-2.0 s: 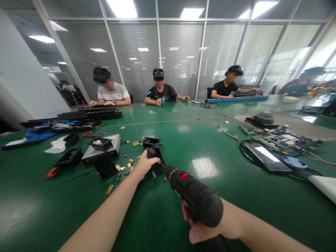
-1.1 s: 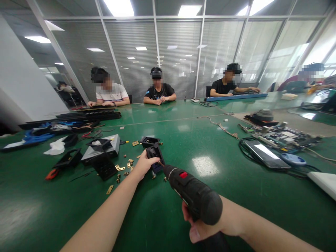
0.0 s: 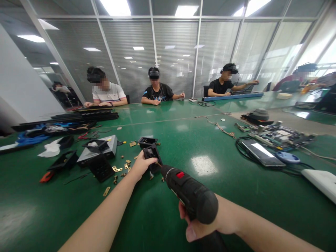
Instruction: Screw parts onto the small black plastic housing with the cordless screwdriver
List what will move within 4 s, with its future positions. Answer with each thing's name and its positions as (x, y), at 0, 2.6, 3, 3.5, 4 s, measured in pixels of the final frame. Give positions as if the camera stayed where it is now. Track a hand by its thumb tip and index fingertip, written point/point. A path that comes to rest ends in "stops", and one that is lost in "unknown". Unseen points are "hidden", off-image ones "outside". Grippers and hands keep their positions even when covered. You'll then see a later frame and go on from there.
left hand: (158, 159)/(153, 152) (157, 152)/(154, 150) (156, 156)/(153, 152) unknown

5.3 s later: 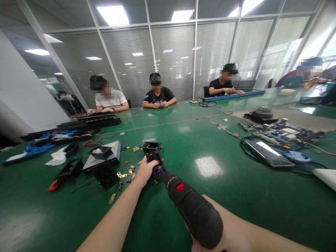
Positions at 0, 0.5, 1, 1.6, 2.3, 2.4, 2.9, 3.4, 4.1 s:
black cordless screwdriver with red switch: (193, 211) (198, 204) (199, 205) (198, 205) (194, 205) stops
right hand: outside/(196, 236) (179, 217)/(173, 209) (162, 209)/(162, 209) (182, 227)/(183, 224) outside/(191, 232) outside/(191, 232) outside/(194, 228) outside/(192, 228) outside/(196, 231)

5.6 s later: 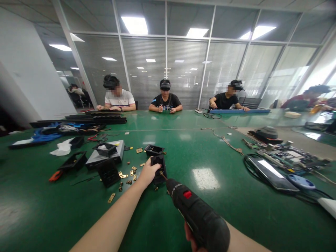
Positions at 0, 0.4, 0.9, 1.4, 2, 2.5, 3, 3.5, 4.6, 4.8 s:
right hand: (177, 237)/(186, 239) (176, 223)/(174, 226) outside/(191, 240) outside/(189, 243) outside/(191, 245) outside/(191, 243) outside/(192, 243) outside/(194, 244) outside/(192, 243) outside/(194, 246)

